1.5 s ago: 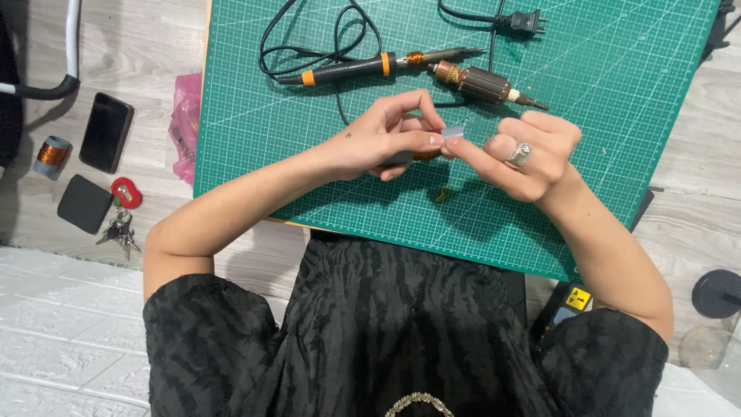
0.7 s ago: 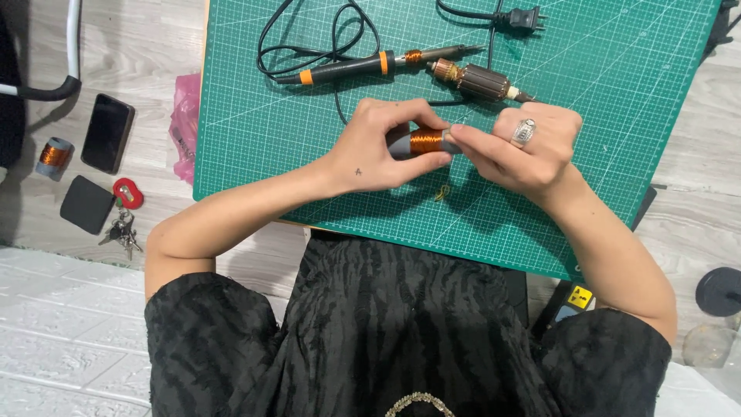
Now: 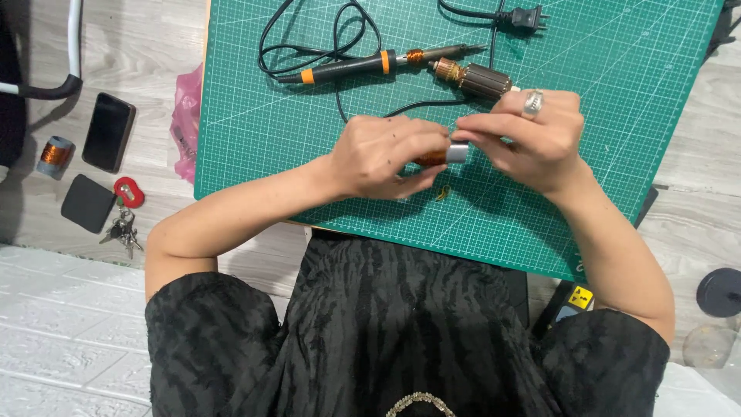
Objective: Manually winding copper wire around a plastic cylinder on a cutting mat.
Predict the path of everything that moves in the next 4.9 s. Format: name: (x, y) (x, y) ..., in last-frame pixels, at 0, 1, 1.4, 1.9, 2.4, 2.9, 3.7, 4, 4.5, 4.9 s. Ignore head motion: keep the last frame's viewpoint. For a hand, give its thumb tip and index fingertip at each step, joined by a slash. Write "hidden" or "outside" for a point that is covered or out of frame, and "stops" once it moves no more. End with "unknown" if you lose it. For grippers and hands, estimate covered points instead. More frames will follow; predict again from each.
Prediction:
gray plastic cylinder wound with copper wire: (431, 155) (420, 119) (422, 119) (428, 137) (425, 140) (428, 146) (418, 123) (420, 117) (420, 119) (424, 126)
left hand: (445, 163)/(451, 145) (439, 122)/(442, 93) (445, 128)/(442, 117) (446, 149)/(450, 126) (445, 151)/(444, 129) (439, 158)/(446, 125) (437, 135)/(430, 115) (434, 110)/(426, 104) (438, 132)/(438, 110) (442, 138)/(439, 120)

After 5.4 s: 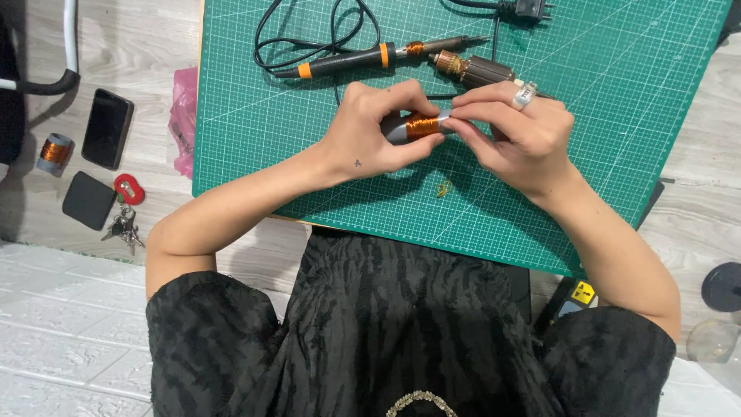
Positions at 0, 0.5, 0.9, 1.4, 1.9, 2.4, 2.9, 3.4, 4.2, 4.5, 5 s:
gray plastic cylinder wound with copper wire: (421, 127) (425, 142) (417, 126) (408, 91) (422, 135) (421, 137) (424, 149) (421, 157) (416, 115) (419, 132) (422, 138)
left hand: (442, 137)/(431, 120) (440, 156)/(444, 128) (440, 139)/(434, 113) (430, 97)/(419, 83) (440, 141)/(446, 125) (436, 145)/(440, 125) (437, 156)/(453, 139) (444, 170)/(445, 152) (433, 120)/(433, 98) (435, 135)/(439, 118) (436, 144)/(439, 124)
right hand: (443, 121)/(457, 116) (447, 116)/(460, 116) (454, 116)/(444, 112) (442, 141)/(440, 136) (451, 128)/(443, 133) (449, 124)/(442, 128) (449, 128)/(454, 130) (444, 118)/(436, 117) (443, 126)/(445, 128) (456, 122)/(444, 127) (455, 108)/(455, 113)

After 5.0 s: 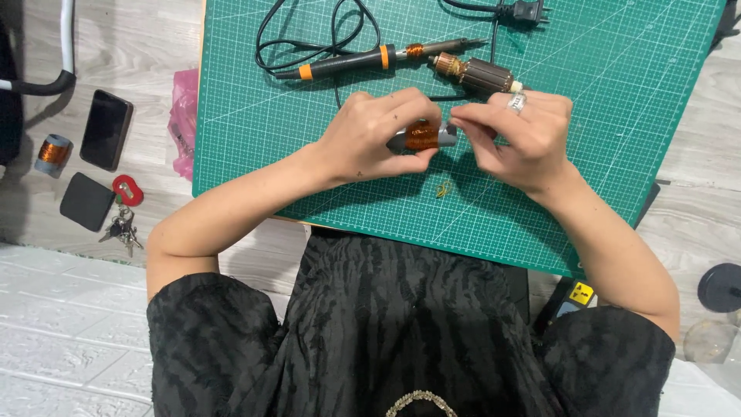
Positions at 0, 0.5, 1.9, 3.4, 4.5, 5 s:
gray plastic cylinder wound with copper wire: (421, 138) (424, 146) (421, 127) (427, 147) (417, 109) (421, 122)
left hand: (435, 144)/(438, 125) (436, 152)/(446, 134) (433, 135)/(438, 116) (443, 153)/(453, 138) (438, 121)/(435, 101) (434, 132)/(437, 108)

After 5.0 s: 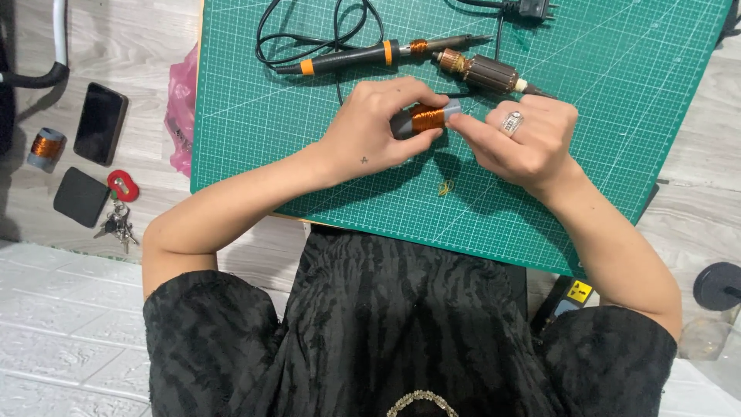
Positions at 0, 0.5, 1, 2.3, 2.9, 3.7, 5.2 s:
gray plastic cylinder wound with copper wire: (426, 119) (426, 128) (426, 134) (427, 133) (426, 106) (425, 131) (429, 135)
left hand: (439, 130)/(443, 106) (441, 135)/(442, 113) (443, 140)/(442, 121) (447, 144)/(453, 120) (445, 107)/(447, 93) (440, 140)/(445, 117) (443, 144)/(454, 127)
right hand: (463, 120)/(452, 118) (463, 102)/(458, 107) (460, 104)/(456, 109) (461, 112)/(457, 113) (468, 116)/(457, 120) (455, 109)/(450, 113) (457, 114)/(460, 119)

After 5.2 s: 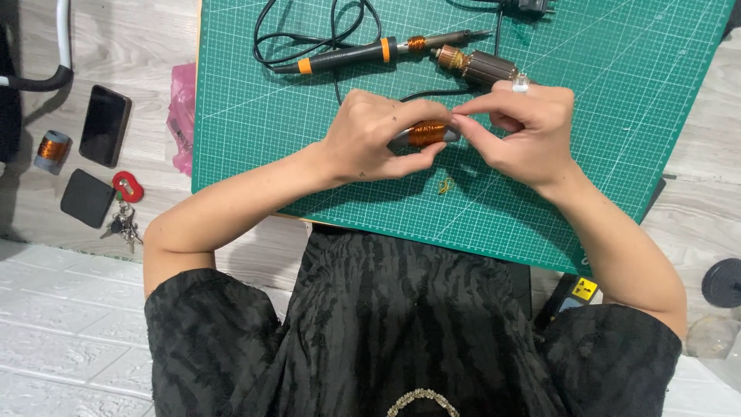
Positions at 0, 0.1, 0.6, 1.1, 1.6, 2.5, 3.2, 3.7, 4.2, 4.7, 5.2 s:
gray plastic cylinder wound with copper wire: (425, 133) (425, 136) (426, 147) (423, 148) (421, 109) (419, 108) (422, 123) (426, 132) (429, 144) (411, 106) (430, 101)
left hand: (439, 141)/(450, 125) (442, 144)/(453, 128) (447, 156)/(451, 134) (443, 155)/(449, 137) (445, 110)/(449, 84) (439, 109)/(447, 86) (444, 133)/(450, 109) (441, 143)/(446, 104) (443, 151)/(452, 144) (432, 114)/(437, 77) (429, 86)/(451, 58)
right hand: (454, 111)/(456, 116) (452, 113)/(455, 118) (454, 116)/(452, 121) (446, 115)/(439, 114) (465, 115)/(443, 117) (483, 128)/(457, 111) (454, 118)/(444, 118) (458, 105)/(455, 108) (453, 113)/(454, 108) (460, 105)/(457, 105) (467, 131)/(458, 120)

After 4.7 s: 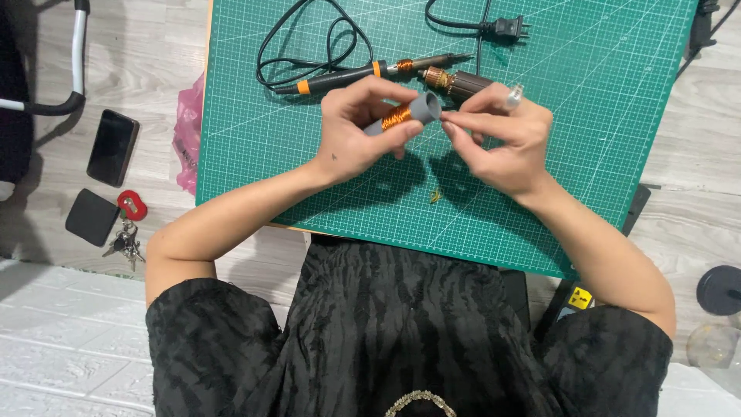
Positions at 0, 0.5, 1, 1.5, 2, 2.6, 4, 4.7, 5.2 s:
gray plastic cylinder wound with copper wire: (399, 118) (415, 113) (418, 126) (415, 121) (414, 121) (420, 125) (420, 127) (420, 126) (410, 130)
left hand: (419, 125)/(422, 92) (414, 100)/(433, 75) (418, 108)/(441, 96) (416, 105)/(436, 88) (412, 102)/(434, 84) (419, 118)/(442, 98) (422, 117)/(444, 101) (424, 119)/(443, 102) (423, 136)/(431, 105)
right hand: (445, 117)/(441, 117) (450, 140)/(442, 130) (440, 137)/(451, 140) (450, 120)/(454, 119) (450, 126)/(466, 111) (438, 133)/(464, 105) (443, 132)/(463, 101) (444, 130)/(465, 102) (434, 141)/(446, 124)

